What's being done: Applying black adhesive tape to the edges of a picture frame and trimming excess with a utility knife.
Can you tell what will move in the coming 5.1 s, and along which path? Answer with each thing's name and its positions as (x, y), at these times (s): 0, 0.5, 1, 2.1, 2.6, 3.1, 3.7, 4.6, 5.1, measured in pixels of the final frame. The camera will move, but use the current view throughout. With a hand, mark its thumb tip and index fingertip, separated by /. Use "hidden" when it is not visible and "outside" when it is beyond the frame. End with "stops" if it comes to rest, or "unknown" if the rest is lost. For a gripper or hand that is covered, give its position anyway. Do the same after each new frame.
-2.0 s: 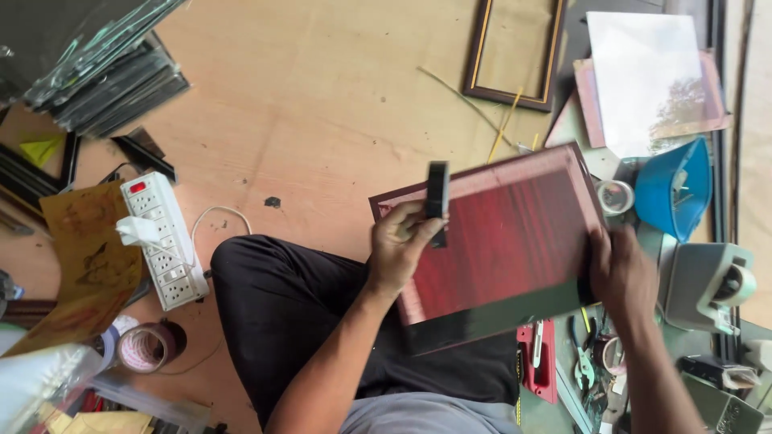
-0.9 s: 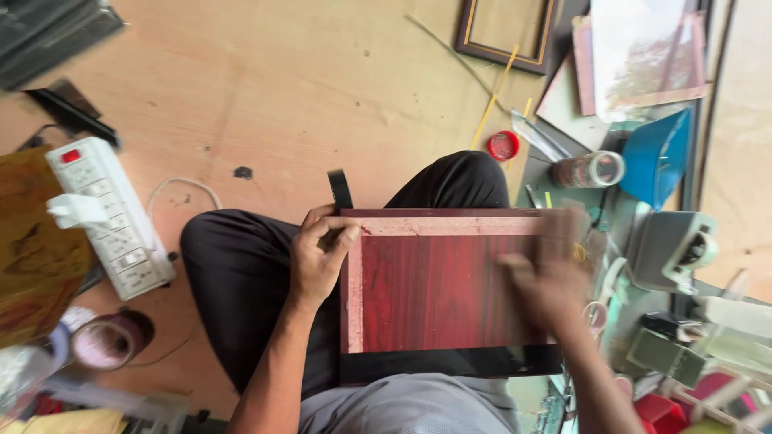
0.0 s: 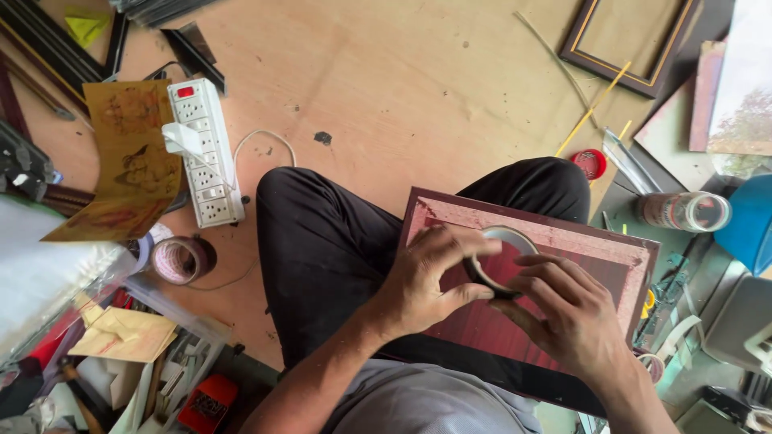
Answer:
red wood-grain picture frame: (519, 301) (519, 301) (519, 301) (519, 301) (549, 309) (549, 308) (529, 304) (520, 308) (516, 307)
black adhesive tape roll: (503, 259) (511, 266) (517, 276) (661, 290) hidden hidden (736, 288) (684, 267) hidden
left hand: (491, 299)/(493, 252) (478, 274)/(470, 226) (473, 253)/(467, 257) (421, 226)/(415, 231) (422, 196)/(414, 207) (426, 197)/(418, 205) (421, 199)/(415, 207) (414, 195)/(427, 193) (382, 192)/(415, 196)
right hand: (499, 309)/(513, 289) (501, 312)/(516, 293) (506, 321)/(531, 296) (623, 339)/(663, 316) unknown

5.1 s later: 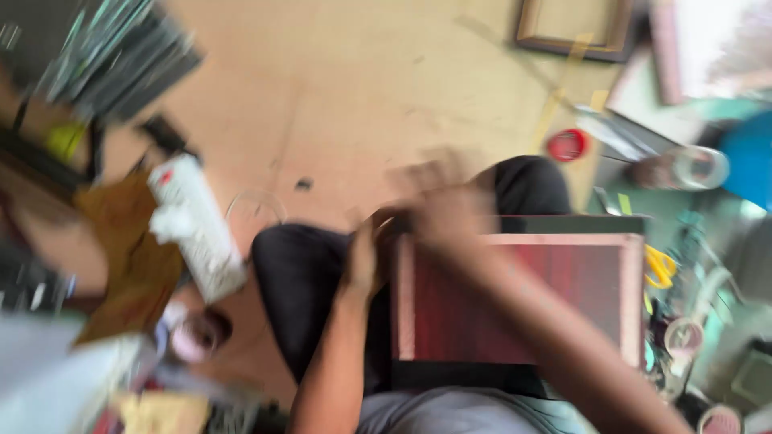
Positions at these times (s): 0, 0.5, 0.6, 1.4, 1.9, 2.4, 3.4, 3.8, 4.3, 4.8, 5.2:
red wood-grain picture frame: (516, 304) (516, 313) (518, 309) (498, 300) stops
black adhesive tape roll: hidden hidden hidden (612, 229) (622, 238) (687, 242) (686, 244) (680, 244) (682, 236) (695, 238) (694, 234)
slim silver utility knife: hidden hidden hidden (624, 305) (642, 327) (639, 277) (629, 271) (626, 268) (680, 287) (668, 258) (663, 249)
left hand: (364, 212)/(398, 210) (417, 225)/(416, 216) (419, 226)/(419, 217) (510, 145)/(506, 124) (667, 236)/(646, 236) (676, 245)/(700, 237) (671, 248)/(694, 240) (666, 249)/(688, 238) (671, 245)/(688, 233) (683, 245)/(705, 233) (686, 240)/(707, 226)
right hand: (406, 211)/(396, 179) (614, 171)/(648, 137) (647, 173)/(682, 147) (622, 313)/(639, 321) (627, 333)/(637, 323) (638, 288)/(648, 273) (615, 304)/(617, 291) (624, 276)/(633, 264) (679, 307)/(687, 284) (663, 291)/(682, 265) (657, 283)/(672, 256)

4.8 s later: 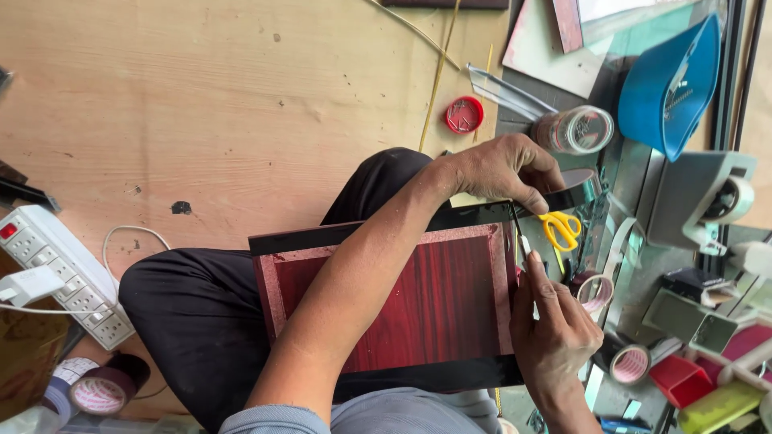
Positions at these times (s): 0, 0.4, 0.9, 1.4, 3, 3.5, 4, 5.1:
red wood-grain picture frame: (388, 305) (388, 305) (388, 305) (388, 305) (388, 305) (405, 294) (387, 297) (394, 298)
black adhesive tape roll: (572, 190) (570, 186) (567, 188) (550, 139) (491, 265) (537, 239) (580, 215) (532, 227)
slim silver utility knife: (522, 241) (517, 231) (515, 215) (515, 267) hidden hidden hidden hidden
left hand: (542, 217)/(563, 198) (543, 213)/(563, 191) (539, 212)/(562, 193) (537, 173)/(551, 148) (211, 318)/(206, 323) (217, 262)/(221, 266) (215, 263)/(216, 266) (221, 259)/(227, 258)
right hand: (524, 276)/(533, 249) (519, 267)/(524, 240) (515, 252)/(517, 222) (492, 250)/(517, 210) (485, 312)/(489, 276) unknown

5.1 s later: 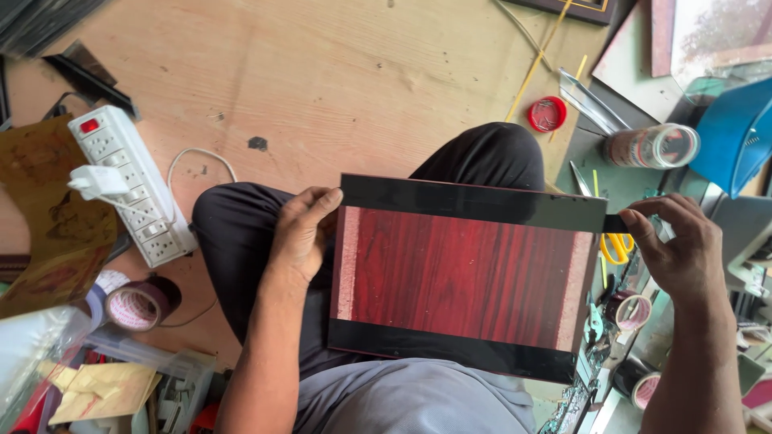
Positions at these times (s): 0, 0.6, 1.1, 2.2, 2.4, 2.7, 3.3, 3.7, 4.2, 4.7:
red wood-grain picture frame: (464, 275) (466, 265) (453, 274) (435, 271) stops
black adhesive tape roll: (639, 223) hidden hidden (605, 207) (605, 207) (608, 200) (683, 194) (674, 194) (684, 195) (684, 83)
yellow-handled scissors: (610, 240) (610, 240) (610, 240) (617, 216) (610, 219) (633, 249) (604, 325) (569, 322) (567, 296) (587, 283)
left hand: (336, 194)/(336, 195) (328, 181)/(344, 167) (341, 196)/(338, 184) (465, 124)/(462, 104) (624, 155)/(615, 135) (638, 187)/(592, 189) (653, 200)/(652, 204) (650, 207)/(658, 200) (656, 204)/(660, 201) (667, 114)/(667, 111)
right hand: (624, 214)/(634, 214) (413, 176)/(412, 142) (462, 148)/(491, 108) (648, 247)/(657, 234) (628, 242)/(647, 215) (647, 265)/(661, 255) (615, 341)/(605, 331) (580, 353)/(568, 329) (579, 325)/(574, 304) (585, 299)/(587, 291)

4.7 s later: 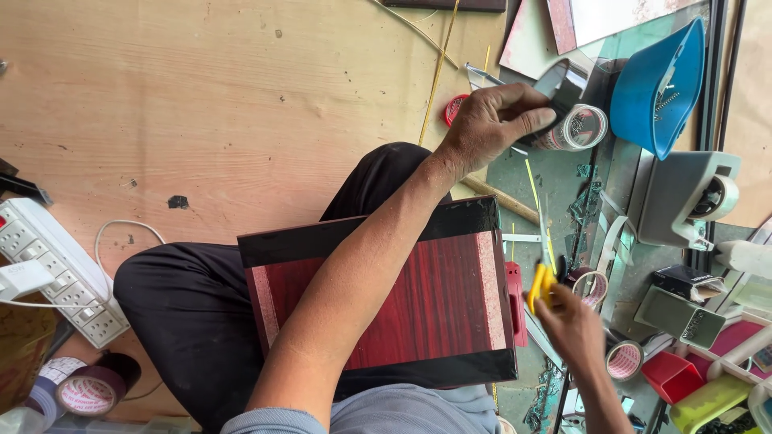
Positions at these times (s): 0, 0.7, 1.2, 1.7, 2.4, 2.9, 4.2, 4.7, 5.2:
red wood-grain picture frame: (380, 301) (373, 297) (401, 276) (445, 274) (425, 316) (399, 338) (412, 302) stops
black adhesive tape roll: (557, 92) (531, 79) (489, 57) (309, 171) (260, 181) (402, 279) (596, 157) (599, 168) (601, 167)
left hand: (550, 123)/(553, 118) (530, 108)/(527, 100) (488, 100)/(489, 70) (318, 179)/(289, 156) (276, 218)/(255, 197) (391, 319)/(361, 267) (305, 180)/(303, 187) stops
right hand: (531, 305)/(536, 293) (476, 245)/(490, 219) (532, 291)/(539, 279) (493, 150)/(508, 158) (472, 180)/(485, 140) (410, 322)/(428, 298) (591, 157)/(601, 170) (575, 162)/(592, 175) (574, 170)/(593, 174)

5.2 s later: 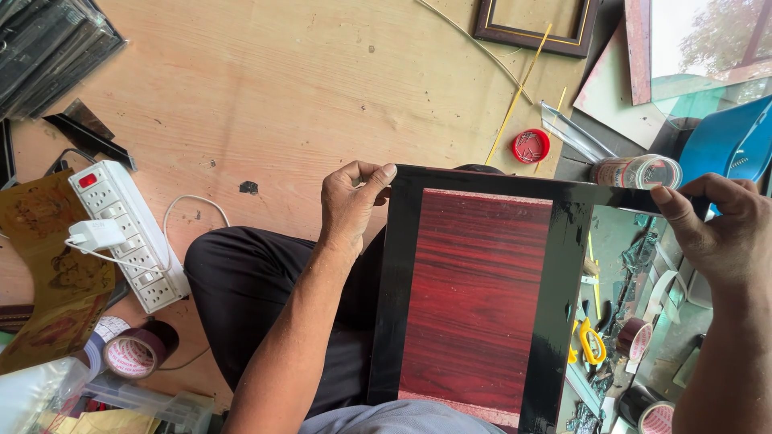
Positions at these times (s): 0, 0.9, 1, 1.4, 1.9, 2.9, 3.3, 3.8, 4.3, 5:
red wood-grain picture frame: (476, 301) (475, 302) (475, 302) (474, 303) (472, 304) (466, 307) (468, 305) (470, 304) (471, 282) (471, 282)
black adhesive tape roll: (685, 205) (690, 209) (689, 210) (686, 212) (659, 208) hidden hidden (550, 170) (550, 170) (532, 171)
yellow-handled scissors: (583, 328) (583, 328) (583, 328) (583, 328) (583, 328) (583, 328) (583, 328) (583, 328) (601, 319) (598, 312)
left hand: (393, 168)/(389, 178) (395, 171)/(389, 180) (395, 171)/(389, 180) (396, 172)/(389, 181) (395, 173)/(390, 183) (378, 172)/(396, 157) (399, 183)/(398, 173) (391, 180)/(392, 171) (594, 127)/(531, 136) (572, 177)/(557, 177)
right hand: (657, 204)/(675, 211) (668, 204)/(680, 218) (666, 202)/(679, 216) (663, 202)/(674, 215) (633, 197)/(639, 210) (364, 134)/(380, 117) (556, 138)/(562, 111) (675, 216)/(687, 197) (598, 326)/(612, 319) (596, 338)/(610, 324)

